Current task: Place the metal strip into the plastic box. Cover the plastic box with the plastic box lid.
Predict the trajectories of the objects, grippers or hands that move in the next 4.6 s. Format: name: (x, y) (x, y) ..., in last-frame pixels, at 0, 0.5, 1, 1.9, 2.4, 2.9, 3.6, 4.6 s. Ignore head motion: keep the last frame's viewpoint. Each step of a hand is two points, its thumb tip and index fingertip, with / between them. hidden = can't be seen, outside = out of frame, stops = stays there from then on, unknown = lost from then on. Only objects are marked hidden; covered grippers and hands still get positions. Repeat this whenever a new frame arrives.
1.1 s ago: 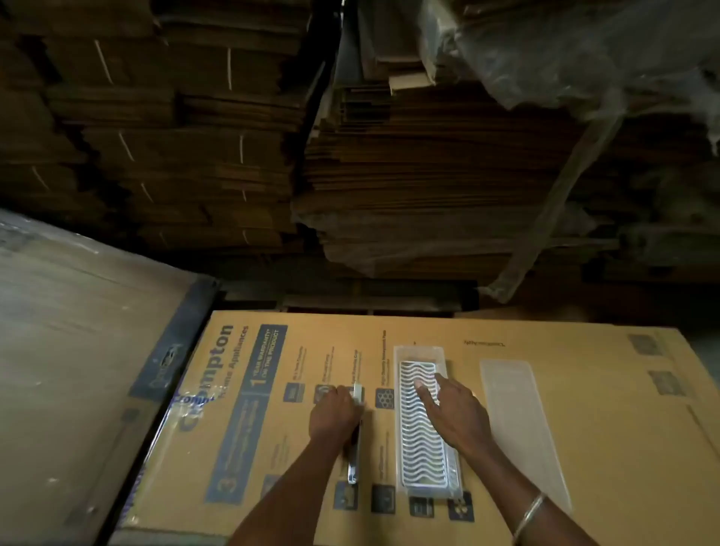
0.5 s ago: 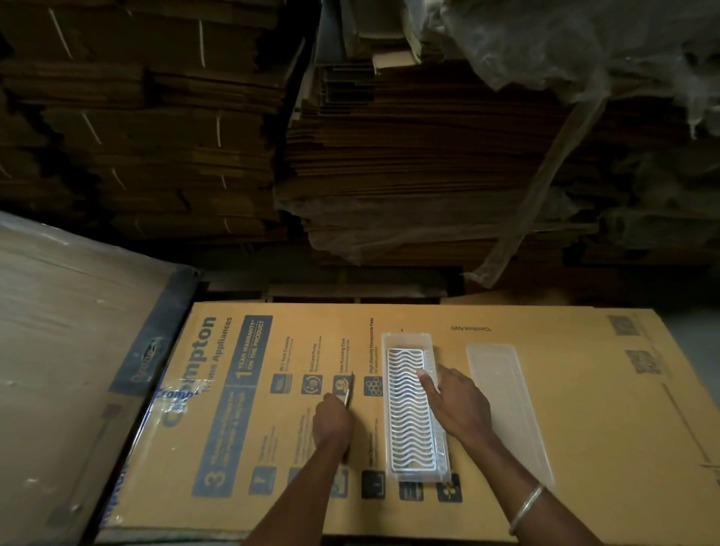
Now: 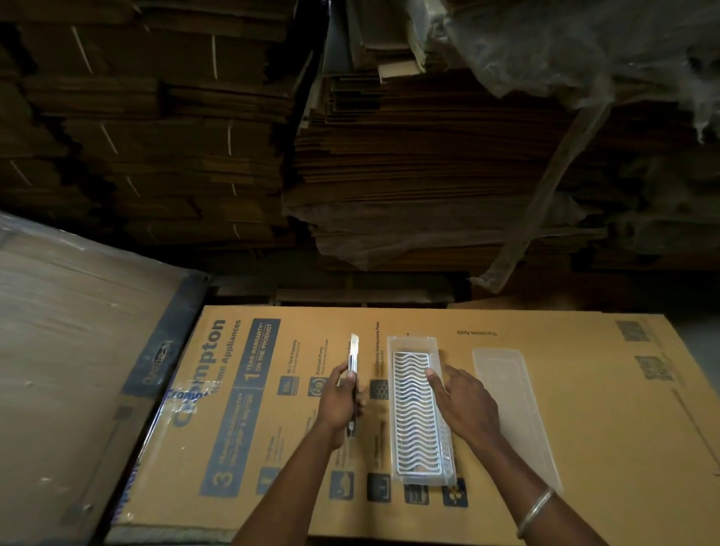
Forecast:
metal strip (slim utility knife): (352, 384) (361, 366) (372, 374) (423, 405) stops
translucent plastic box lid: (516, 418) (516, 418) (516, 418) (516, 418) (516, 412) (497, 401) (416, 405) (421, 406)
left hand: (353, 374)/(353, 364) (362, 366)/(350, 337) (374, 373)/(363, 342) (409, 391)/(418, 398) (407, 401)/(410, 394) (393, 382)/(390, 384) (402, 480)/(388, 457) (394, 402)/(395, 332)
right hand: (429, 369)/(441, 364) (432, 356)/(433, 359) (440, 353)/(440, 349) (511, 389)/(513, 399) (486, 422)/(524, 395) (462, 407)/(505, 370) (384, 414)/(424, 369) (429, 390)/(430, 333)

